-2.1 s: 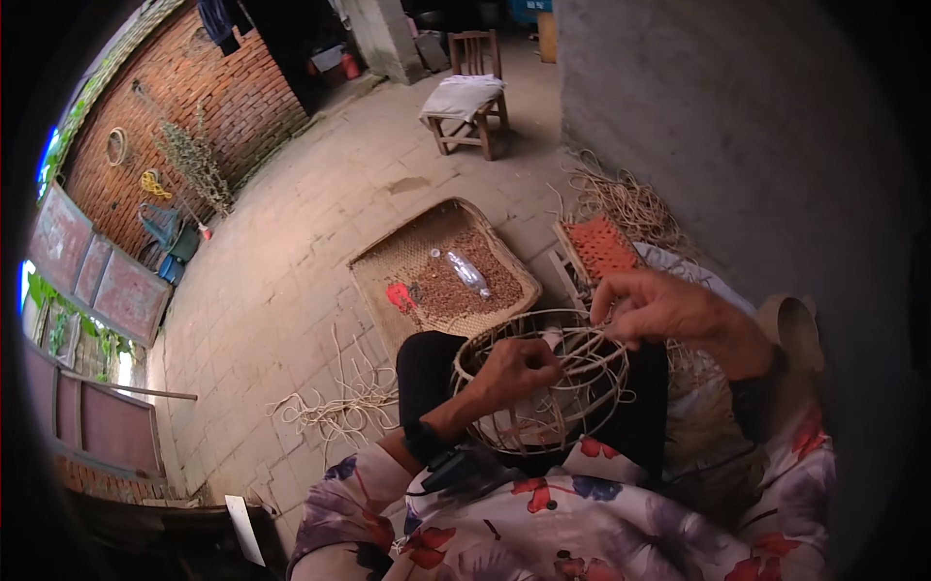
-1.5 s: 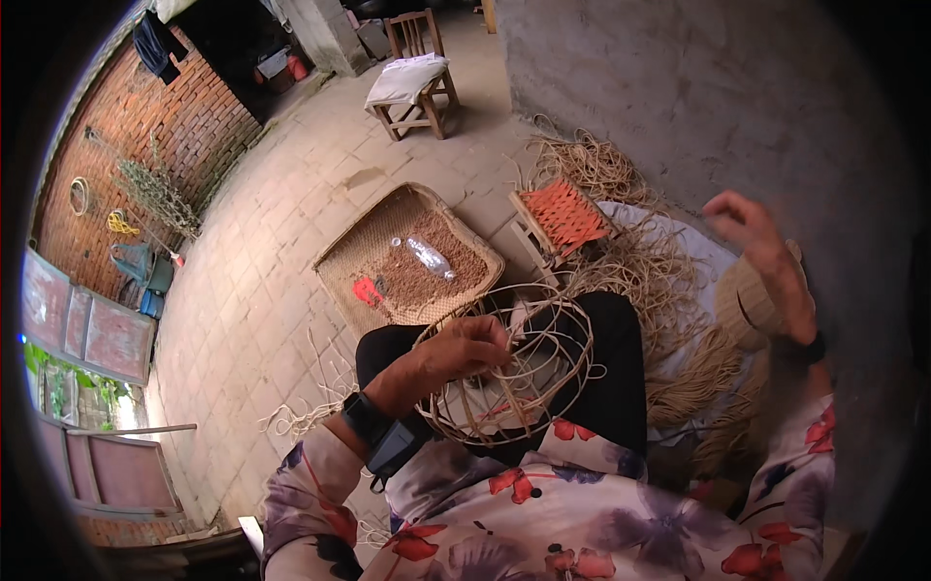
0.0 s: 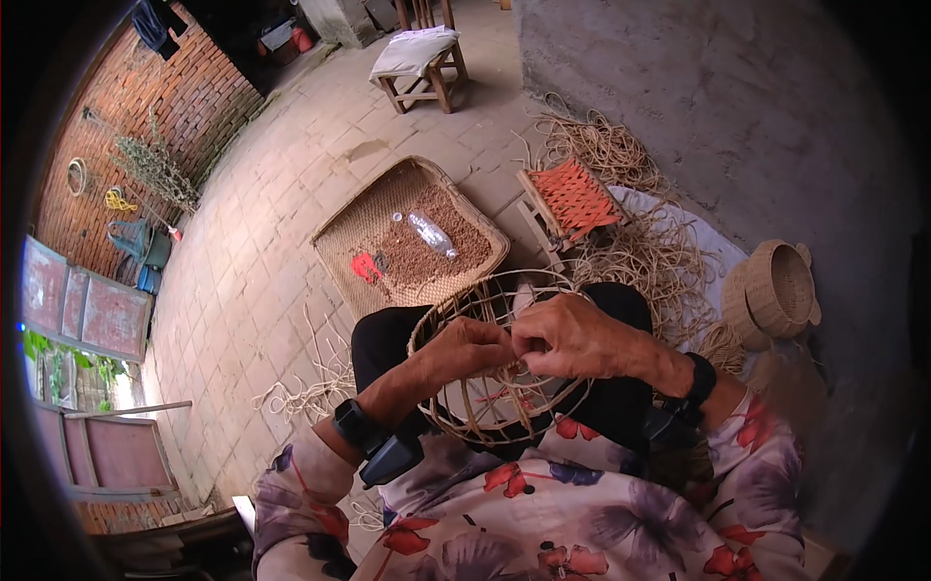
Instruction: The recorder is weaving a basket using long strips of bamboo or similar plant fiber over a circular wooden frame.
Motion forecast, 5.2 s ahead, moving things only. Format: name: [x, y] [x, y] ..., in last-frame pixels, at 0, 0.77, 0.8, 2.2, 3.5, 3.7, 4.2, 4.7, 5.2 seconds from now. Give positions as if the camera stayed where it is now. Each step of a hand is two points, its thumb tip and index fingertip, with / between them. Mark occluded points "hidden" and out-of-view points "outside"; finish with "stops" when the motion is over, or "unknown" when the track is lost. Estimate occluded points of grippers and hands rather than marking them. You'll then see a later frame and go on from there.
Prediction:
long tan fiber weaving strip: [515, 363] [535, 371] [534, 370] [547, 379] [500, 334] [507, 320] [514, 313] [518, 331] [513, 332]
left hand: [512, 356]/[511, 364] [511, 359]/[520, 375] [509, 359]/[520, 374] [516, 373]/[528, 380] [515, 357]/[522, 377] stops
right hand: [534, 363]/[538, 353] [562, 402]/[555, 384] [559, 402]/[552, 382] [553, 410]/[552, 409] [477, 306]/[494, 298] [504, 282]/[510, 278] [663, 203]/[675, 180] [529, 406]/[534, 371] [554, 407]/[546, 382]

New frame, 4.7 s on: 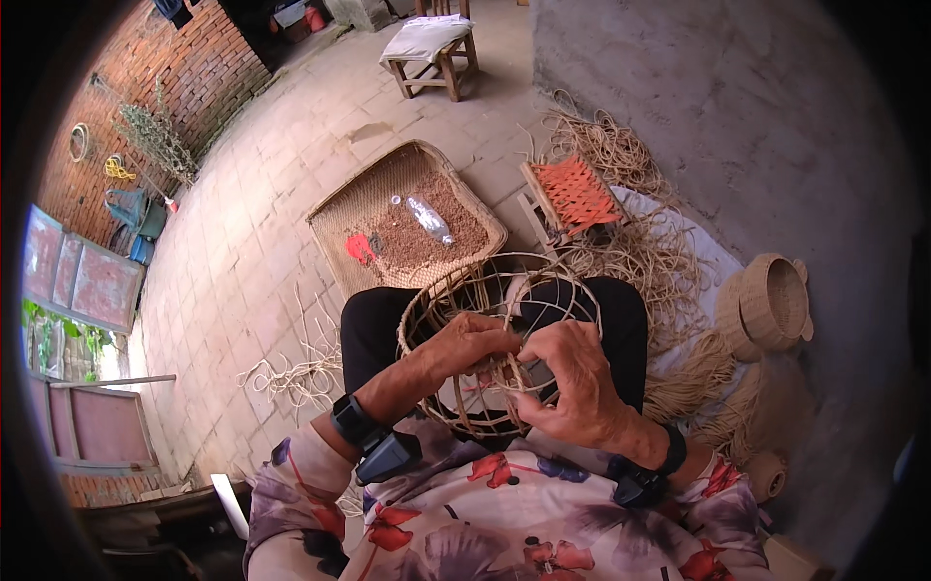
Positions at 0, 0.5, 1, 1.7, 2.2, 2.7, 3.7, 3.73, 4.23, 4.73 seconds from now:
round open basket frame: [500, 346] [498, 343] [498, 340] [498, 333] [498, 333] [498, 335] [511, 333] stops
long tan fiber weaving strip: [515, 317] [510, 317] [509, 322] [515, 327] [531, 339] [531, 353] [518, 378] [518, 377] [515, 374] [515, 368]
left hand: [511, 343]/[515, 361] [514, 344]/[512, 364] [512, 343]/[516, 373] [517, 365]/[518, 373] [512, 370]/[511, 374] [506, 375]/[503, 372] stops
right hand: [522, 394]/[529, 357] [548, 397]/[542, 369] [545, 407]/[536, 379] [543, 411]/[532, 403] [546, 408]/[532, 398] [552, 371]/[551, 353] [522, 366]/[526, 358] [522, 364]/[525, 357] [524, 360]/[529, 355] [531, 354]/[528, 351]

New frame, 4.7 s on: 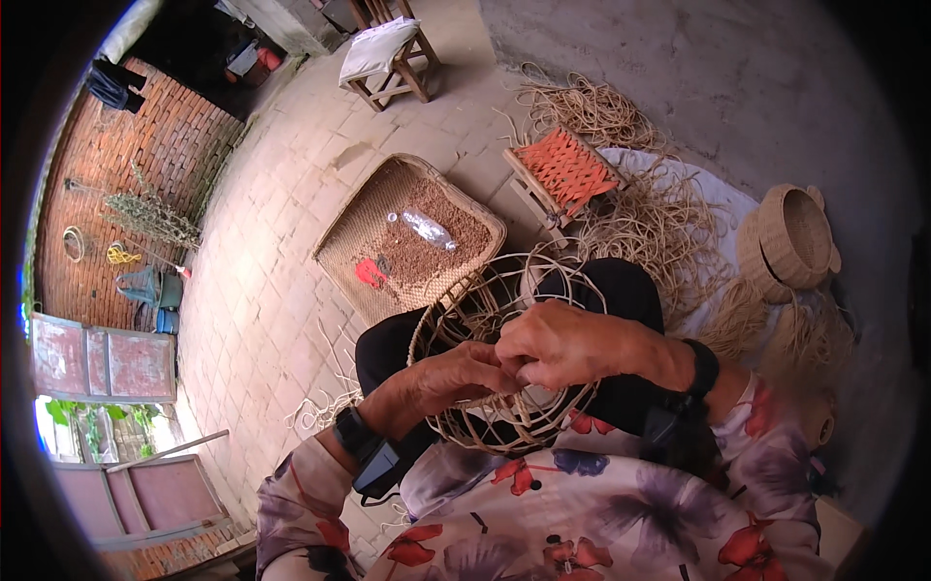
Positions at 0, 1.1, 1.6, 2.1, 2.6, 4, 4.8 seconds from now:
long tan fiber weaving strip: [519, 386] [542, 382] [540, 357] [534, 370] [528, 397] [524, 379] [522, 376]
right hand: [530, 372]/[528, 368] [537, 423]/[572, 407] [544, 407]/[540, 377] [567, 385]/[556, 355] [544, 397]/[555, 378] [540, 377]/[544, 371] [527, 359]/[535, 348]

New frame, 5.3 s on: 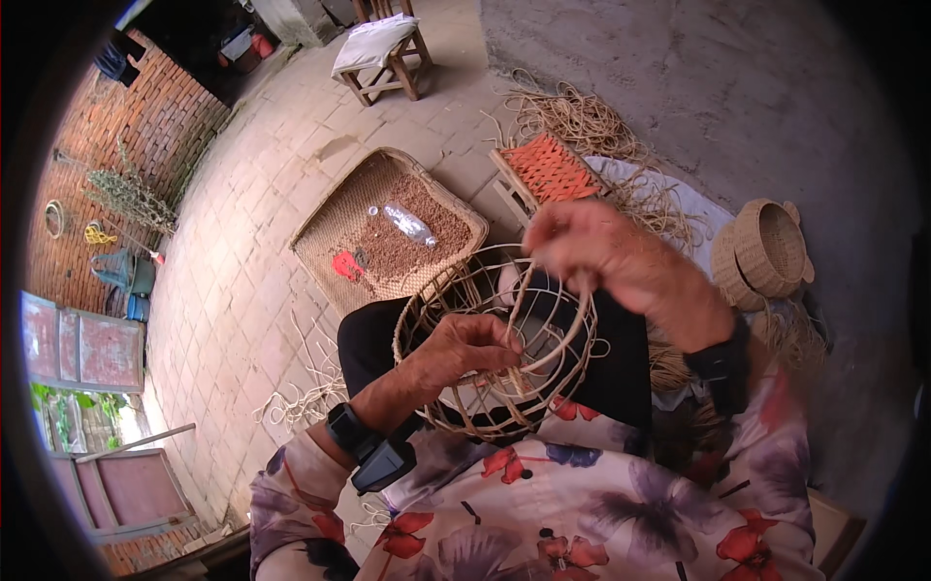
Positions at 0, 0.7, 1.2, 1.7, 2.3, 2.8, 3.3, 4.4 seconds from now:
long tan fiber weaving strip: [521, 298] [524, 315] [524, 318] [538, 334] [528, 350] [538, 332] [522, 363] [518, 362]
right hand: [561, 255]/[552, 247] [535, 375]/[530, 364] [535, 385]/[532, 374] [566, 389]/[542, 376] [539, 377]/[538, 358] [532, 409]/[539, 370] [536, 369]/[533, 353] [532, 369]/[536, 359]

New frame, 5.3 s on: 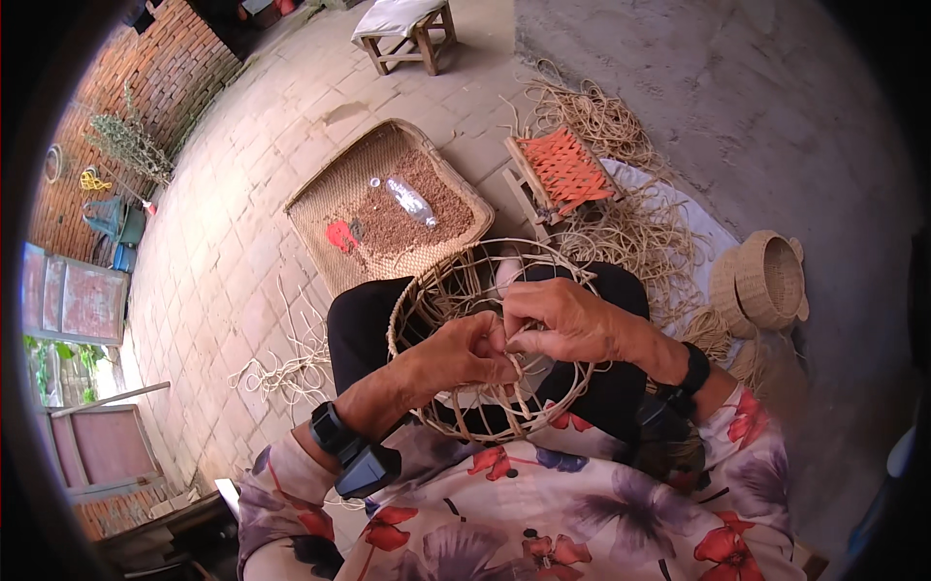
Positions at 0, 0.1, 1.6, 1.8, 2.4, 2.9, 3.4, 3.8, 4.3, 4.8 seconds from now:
round open basket frame: [493, 340] [495, 339] [503, 345] [507, 346] [502, 345] [504, 347] [506, 351] [507, 353] [509, 342] [510, 345]
long tan fiber weaving strip: [512, 356] [513, 356] [526, 373] [521, 349] [680, 246] [536, 370] [547, 360] [528, 324] [592, 295] [572, 331]
left hand: [517, 373]/[503, 352] [515, 372]/[502, 354] [516, 367]/[507, 347] [520, 369]/[508, 346] [510, 361]/[501, 356] [508, 359]/[508, 345] [524, 363]/[524, 348] [517, 332]/[506, 342] [515, 345]/[503, 345] [510, 340]/[515, 332]
right hand: [515, 350]/[523, 335] [517, 350]/[526, 334] [551, 373]/[563, 366] [523, 334]/[531, 336] [807, 194]/[797, 186] [553, 392]/[555, 381] [567, 374]/[550, 378] [550, 309]/[551, 283] [714, 221]/[726, 204] [606, 367]/[609, 361]

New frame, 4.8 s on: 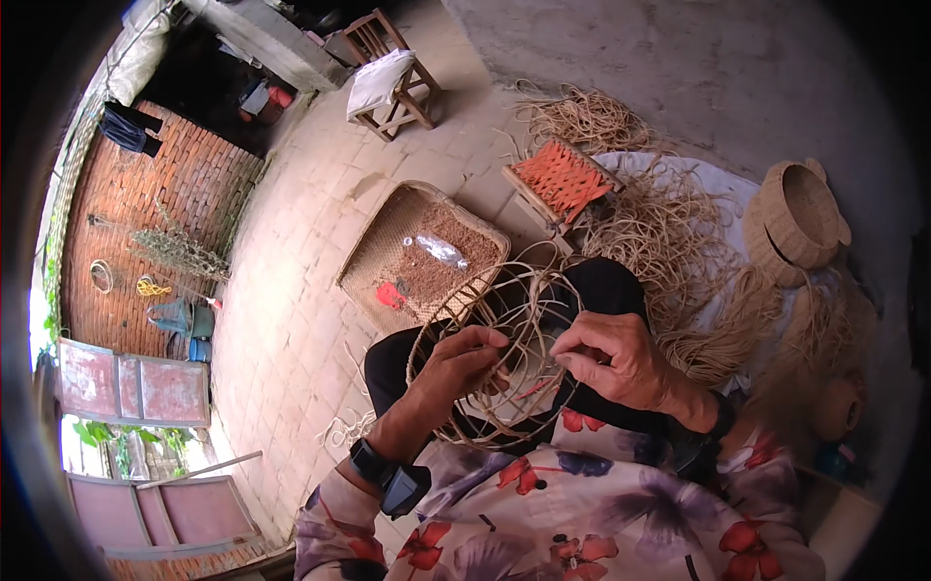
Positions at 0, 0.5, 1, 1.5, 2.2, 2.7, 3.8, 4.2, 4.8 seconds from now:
long tan fiber weaving strip: [538, 331] [496, 371] [500, 360] [557, 288] [531, 328] [504, 372] [497, 346] [534, 300] [523, 372]
left hand: [492, 351]/[501, 344] [487, 365]/[491, 343] [495, 375]/[493, 350] [504, 362]/[498, 362] [486, 353]/[492, 348] [502, 363]/[484, 355] [496, 369]/[487, 359] [508, 367]/[509, 368] [518, 375]/[519, 356]
right hand: [567, 357]/[568, 351] [509, 373]/[523, 364] [495, 357]/[515, 362] [647, 124]/[634, 143] [561, 422]/[558, 414] [501, 353]/[508, 348] [495, 331]/[497, 327] [568, 246]/[573, 236] [537, 389]/[542, 378]

